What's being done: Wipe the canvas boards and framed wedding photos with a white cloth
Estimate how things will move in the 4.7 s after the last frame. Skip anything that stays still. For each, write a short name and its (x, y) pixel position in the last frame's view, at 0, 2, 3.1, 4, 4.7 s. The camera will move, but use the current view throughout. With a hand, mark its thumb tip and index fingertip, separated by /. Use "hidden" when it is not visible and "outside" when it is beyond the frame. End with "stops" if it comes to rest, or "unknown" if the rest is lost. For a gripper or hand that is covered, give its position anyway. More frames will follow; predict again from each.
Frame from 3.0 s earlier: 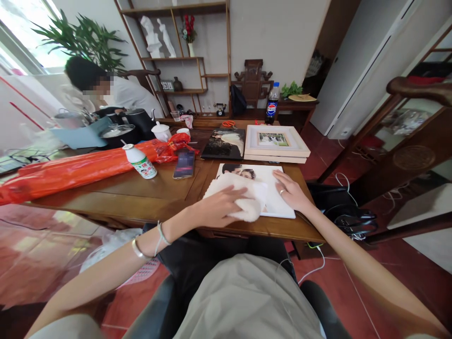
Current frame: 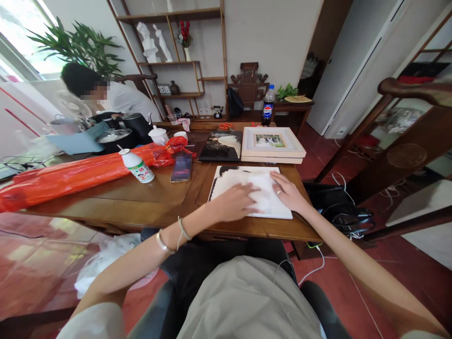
white cloth: (244, 190) (262, 172) (227, 195) (227, 175) (226, 172)
left hand: (257, 210)/(252, 207) (275, 168)/(281, 163) (229, 211)/(234, 211) (224, 184)/(231, 185) (226, 181)/(231, 179)

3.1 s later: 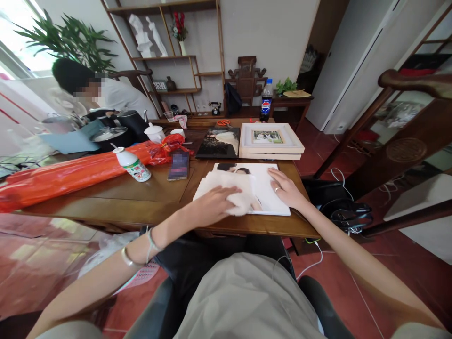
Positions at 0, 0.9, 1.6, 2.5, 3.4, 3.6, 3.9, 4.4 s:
white cloth: (225, 192) (225, 172) (224, 169) (224, 194) (225, 196) (222, 171) (223, 171) (232, 191)
left hand: (227, 208)/(232, 209) (222, 181)/(229, 182) (224, 179)/(230, 176) (236, 215)/(233, 210) (241, 222)/(235, 215) (234, 183)/(233, 181) (234, 183)/(230, 183) (249, 211)/(248, 208)

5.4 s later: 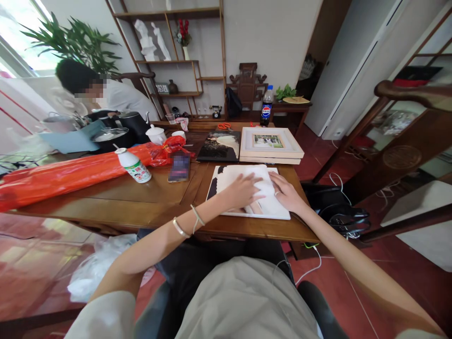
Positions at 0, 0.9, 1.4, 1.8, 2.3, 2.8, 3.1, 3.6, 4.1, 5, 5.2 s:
white cloth: (244, 183) (247, 199) (238, 187) (231, 179) (223, 169) (224, 185) (220, 168) (224, 202) (222, 174) (222, 175) (223, 167)
left hand: (262, 197)/(256, 194) (267, 212)/(267, 209) unknown

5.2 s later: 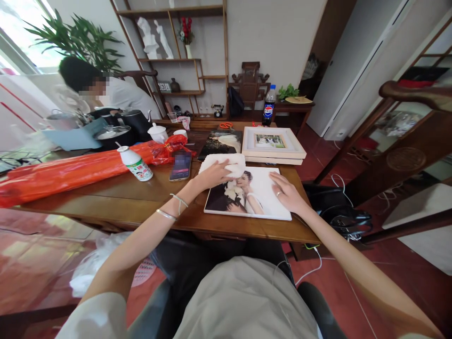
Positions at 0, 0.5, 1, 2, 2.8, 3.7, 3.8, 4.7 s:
white cloth: (224, 167) (230, 209) (226, 168) (235, 172) (246, 174) (246, 189) (245, 183) (238, 178)
left hand: (231, 179)/(231, 178) (240, 233)/(239, 230) (234, 179)/(232, 179) (249, 183)/(247, 183) (263, 186)/(259, 184) (266, 200)/(262, 198) (264, 193)/(259, 190) (245, 188)/(249, 189)

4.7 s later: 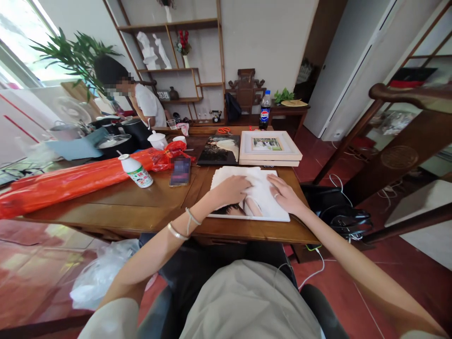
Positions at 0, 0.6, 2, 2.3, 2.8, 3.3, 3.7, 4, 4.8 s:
white cloth: (237, 182) (245, 176) (221, 172) (220, 177) (224, 199) (223, 176) (230, 207) (226, 178) (236, 197)
left hand: (244, 191)/(247, 192) (247, 181)/(248, 183) (230, 185)/(232, 179) (227, 189)/(231, 186) (231, 218)/(233, 217) (229, 187)/(233, 185) (241, 227)/(240, 224) (237, 191)/(238, 187) (253, 219)/(246, 215)

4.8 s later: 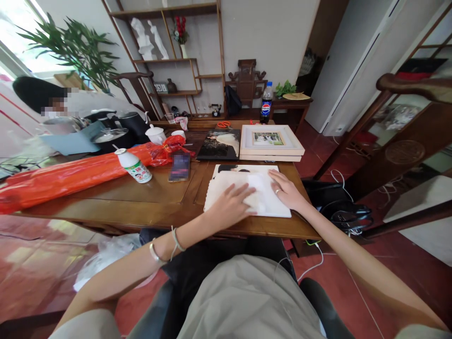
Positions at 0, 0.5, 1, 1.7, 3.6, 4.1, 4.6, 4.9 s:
white cloth: (236, 193) (230, 172) (243, 192) (248, 185) (257, 169) (233, 171) (226, 176) (222, 182)
left hand: (254, 214)/(246, 211) (247, 184)/(241, 184) (260, 215)/(254, 210) (269, 201)/(260, 199) (269, 165)/(274, 162) (243, 177)/(246, 173) (228, 188)/(234, 188) (216, 195)/(228, 197)

